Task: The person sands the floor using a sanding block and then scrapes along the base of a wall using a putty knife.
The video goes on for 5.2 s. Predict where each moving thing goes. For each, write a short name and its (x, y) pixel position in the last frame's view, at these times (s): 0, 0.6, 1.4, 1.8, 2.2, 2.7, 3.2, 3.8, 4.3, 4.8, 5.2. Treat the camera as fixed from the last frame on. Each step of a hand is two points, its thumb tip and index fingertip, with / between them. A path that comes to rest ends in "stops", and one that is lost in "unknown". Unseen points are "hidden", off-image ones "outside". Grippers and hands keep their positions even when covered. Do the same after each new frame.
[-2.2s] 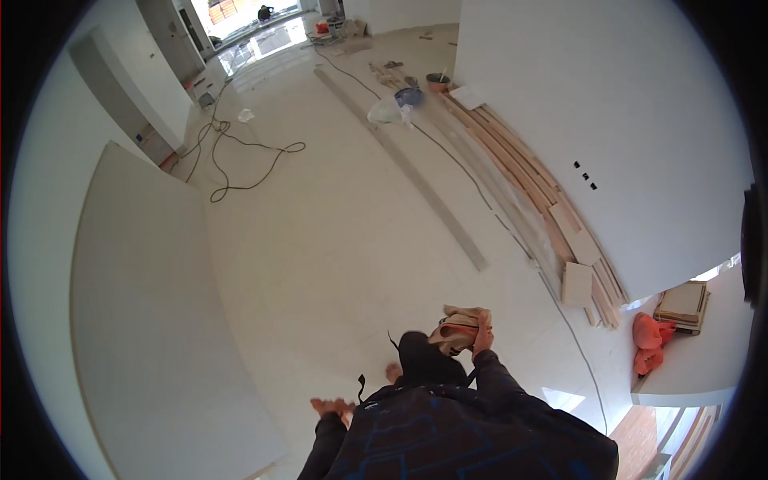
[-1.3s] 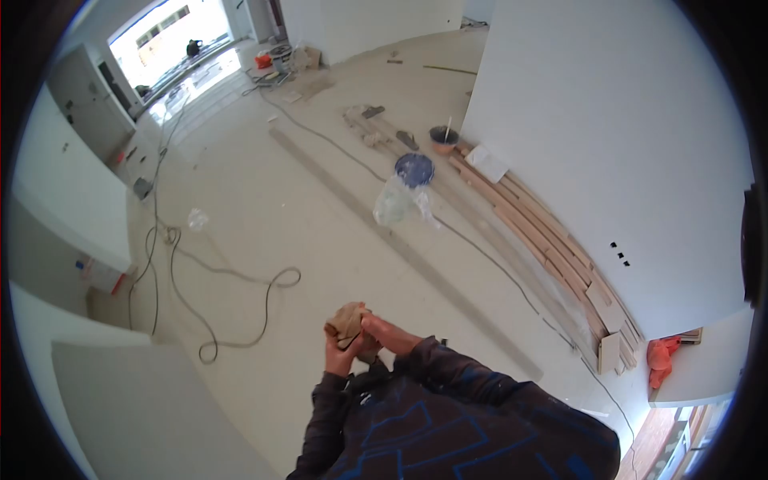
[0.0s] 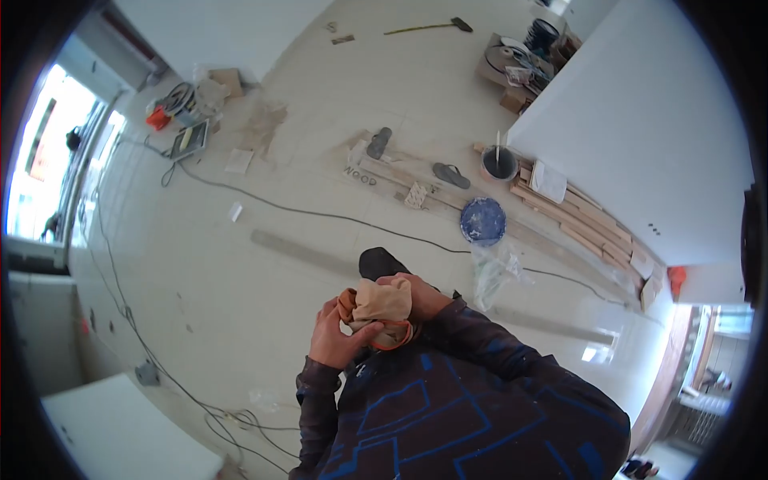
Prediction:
tan and orange cloth: (379, 311) (327, 140) (400, 139) (412, 133) stops
blue plastic bucket lid: (482, 221) (482, 221) (482, 221) (482, 221) (482, 221) (476, 206) (405, 151) (309, 139) (309, 146) stops
left hand: (377, 326)/(354, 301) (265, 195)/(256, 197) (302, 141)/(287, 142) (314, 143)/(303, 145) (312, 142)/(299, 141) (318, 139)/(305, 135) (312, 149)/(292, 151) (284, 168)/(270, 176) (277, 139)/(265, 157) (286, 96)/(277, 112) (298, 67)/(299, 83)
right hand: (379, 312)/(372, 296) (325, 118)/(329, 112) (396, 118)/(405, 120) (399, 125)/(407, 127) (412, 174)/(419, 180) (451, 197)/(454, 198) (388, 159)/(392, 160) (305, 147)/(305, 147) (302, 140)/(305, 140) (323, 58)/(326, 60) (353, 41)/(350, 39)

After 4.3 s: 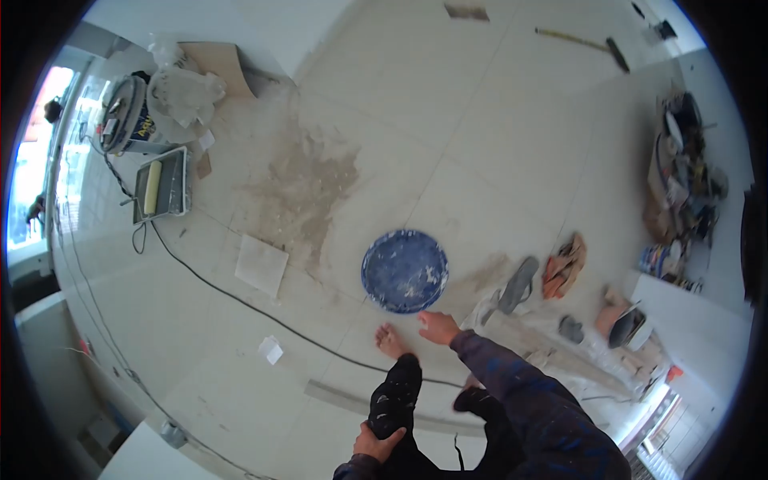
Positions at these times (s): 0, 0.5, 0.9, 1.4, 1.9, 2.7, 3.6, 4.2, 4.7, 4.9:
wide scraper with wooden grip: (466, 12) (466, 12) (466, 12) (472, 11) (408, 23) (275, 109) (293, 139) (290, 120) (244, 123) (277, 152)
left hand: (406, 432)/(367, 424) (422, 294)/(380, 304) (478, 186)/(459, 232) (465, 180)/(453, 199) (423, 142)/(392, 165) (393, 176)/(371, 194) unknown
right hand: (420, 329)/(421, 318) (553, 178)/(538, 156) (488, 23)/(481, 15) (473, 5)/outside (412, 22)/(405, 21) (283, 114)/(279, 110) (302, 134)/(291, 139) (288, 124)/(278, 126) (251, 122)/(241, 127) (273, 141)/(262, 150)

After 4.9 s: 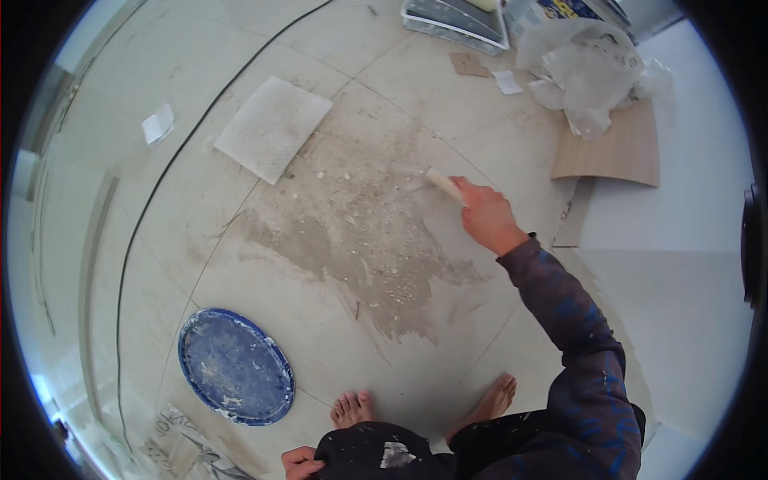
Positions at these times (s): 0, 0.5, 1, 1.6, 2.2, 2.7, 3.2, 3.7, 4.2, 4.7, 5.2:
wide scraper with wooden grip: (454, 192) (422, 160) (413, 109) (409, 100) (449, 225) (453, 232) (448, 211) (436, 184) (442, 211) (435, 221) (423, 192)
left hand: outside/(311, 456) outside/(311, 443) (303, 477)/(298, 436) outside/(289, 453) outside/(305, 462) outside/(329, 462) outside/(332, 467) outside outside/(332, 468) outside/(333, 475) outside
right hand: (479, 193)/(467, 166) (441, 165)/(425, 141) (425, 118)/(409, 101) (421, 114)/(404, 96) (450, 238)/(429, 216) (450, 234)/(432, 213) (443, 221)/(432, 204) (442, 211)/(429, 195) (436, 204)/(423, 186) (432, 223)/(419, 210) (431, 211)/(411, 200)

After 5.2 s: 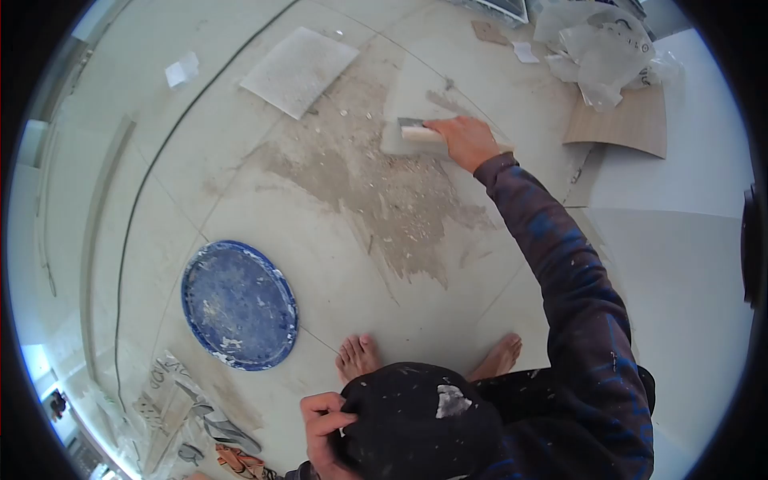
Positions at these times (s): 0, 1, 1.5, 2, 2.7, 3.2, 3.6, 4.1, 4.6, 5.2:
wide scraper with wooden grip: (442, 136) (398, 144) (359, 73) (309, 23) (235, 63) (254, 132) (242, 178) (264, 182) (246, 183) (244, 197)
white bubble wrap sheet: (299, 71) (294, 73) (174, 157) (148, 220) (157, 227) (157, 227) (146, 229) (157, 225) (157, 225) (147, 237)
left hand: outside/(344, 418) (276, 94)/(242, 83) (165, 196)/(153, 206) (148, 250)/(142, 262) (150, 263)/(151, 269) (150, 262)/(152, 267) (145, 262)/(149, 265) (149, 261)/(150, 264) (148, 259)/(150, 263) (145, 266)/(145, 271)
right hand: (449, 150)/(431, 140) (418, 142)/(393, 125) (381, 73)/(358, 64) (321, 27)/(306, 25) (246, 59)/(231, 66) (251, 123)/(236, 137) (238, 182)/(232, 187) (260, 194)/(244, 184) (243, 191)/(238, 177) (230, 196)/(232, 190)

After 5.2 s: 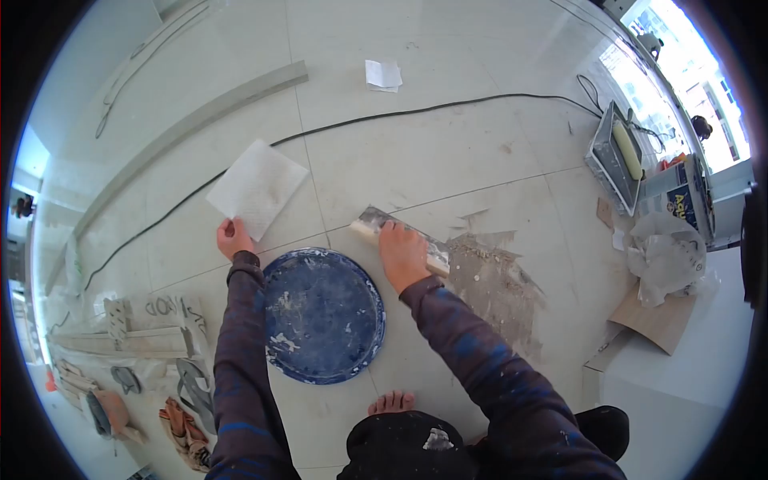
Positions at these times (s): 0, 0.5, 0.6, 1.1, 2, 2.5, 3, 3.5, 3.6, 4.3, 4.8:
blue plastic bucket lid: (320, 316) (319, 315) (318, 316) (281, 332) stops
wide scraper with wooden grip: (401, 240) (394, 236) (393, 234) (393, 221) (501, 281) (500, 256) (583, 315) (549, 319) (587, 310) (564, 259) (479, 308)
left hand: (236, 211)/(230, 213) (254, 294)/(247, 283) (255, 302)/(248, 289) (224, 332)/(216, 319) (362, 341)/(358, 320) (426, 325)/(405, 296) (424, 297)/(401, 266) (475, 328)/(460, 293) (451, 310)/(434, 277) (463, 315)/(446, 285) (437, 293)/(413, 263)
right hand: (391, 231)/(392, 226) (387, 230)/(388, 229) (386, 230)/(388, 231) (397, 218)/(398, 218) (501, 280)/(486, 266) (498, 260)/(491, 240) (578, 322)/(580, 305) (547, 330)/(550, 311) (581, 323)/(584, 306) (558, 267)/(555, 253) (469, 309)/(468, 288)

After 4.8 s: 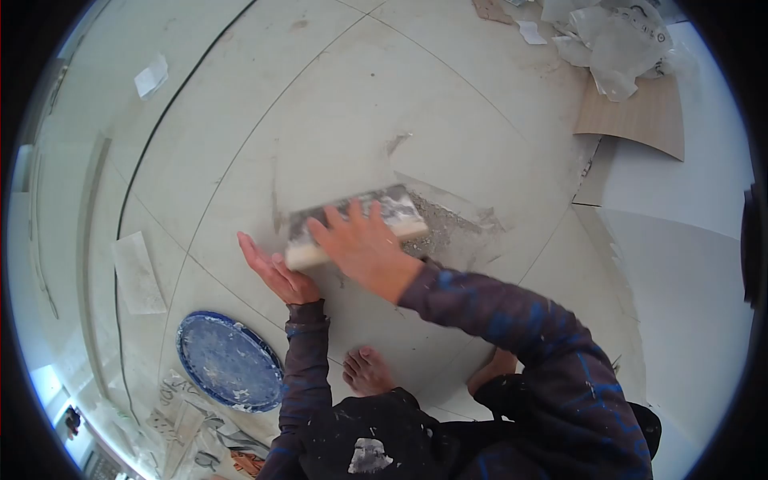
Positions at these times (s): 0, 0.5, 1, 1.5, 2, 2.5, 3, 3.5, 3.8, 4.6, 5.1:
wide scraper with wooden grip: (354, 226) (545, 221) (378, 240) (239, 370) (410, 145) (377, 247) (306, 201) (498, 218) (461, 257) (207, 370) (459, 241)
left hand: (276, 253)/(243, 235) (294, 214)/(270, 186) (362, 235)/(343, 198) (218, 374)/(197, 344) (266, 389)/(241, 372) (367, 337)/(328, 314) (323, 363)/(284, 346) (302, 324)/(261, 309) (320, 307)/(277, 283) (218, 399)/(197, 391) (291, 361)/(286, 342)
right hand: (341, 235)/(324, 213) (547, 210)/(551, 191) (369, 232)/(373, 208) (226, 371)/(223, 345) (427, 160)/(416, 122) (373, 247)/(348, 226) (289, 212)/(279, 203) (497, 225)/(493, 191) (462, 253)/(466, 224) (228, 382)/(211, 350) (460, 242)/(464, 210)

